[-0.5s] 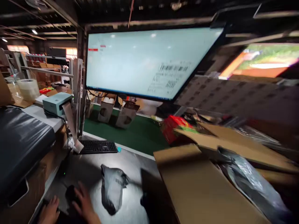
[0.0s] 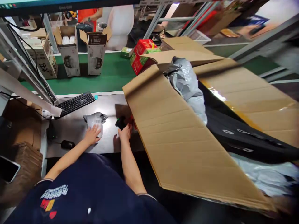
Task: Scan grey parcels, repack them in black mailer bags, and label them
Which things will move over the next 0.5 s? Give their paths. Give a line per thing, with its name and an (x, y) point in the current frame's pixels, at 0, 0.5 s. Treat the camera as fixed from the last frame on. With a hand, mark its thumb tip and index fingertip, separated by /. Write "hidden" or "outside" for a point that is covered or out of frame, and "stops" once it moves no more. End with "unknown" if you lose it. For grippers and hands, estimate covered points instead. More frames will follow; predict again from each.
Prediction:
black barcode scanner: (121, 123) (107, 131)
right hand: (120, 129)/(127, 124) (104, 132)/(106, 134)

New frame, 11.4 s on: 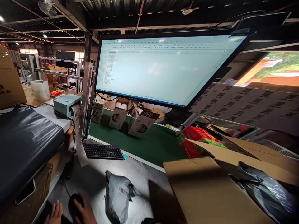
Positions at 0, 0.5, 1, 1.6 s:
small grey parcel: (118, 196) (118, 196) (118, 187) (116, 189)
black barcode scanner: hidden (144, 221) (139, 212) (143, 217)
black computer mouse: (76, 205) (75, 198) stops
left hand: outside/(64, 206) (57, 212)/(57, 204) (113, 218)/(121, 204) (103, 214)/(112, 201)
right hand: (74, 220)/(73, 199) (137, 222)/(152, 223) (133, 206)/(134, 217) (133, 212)/outside

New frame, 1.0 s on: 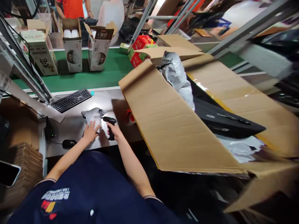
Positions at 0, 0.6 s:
left hand: (97, 134)/(99, 125) (92, 136)/(94, 127)

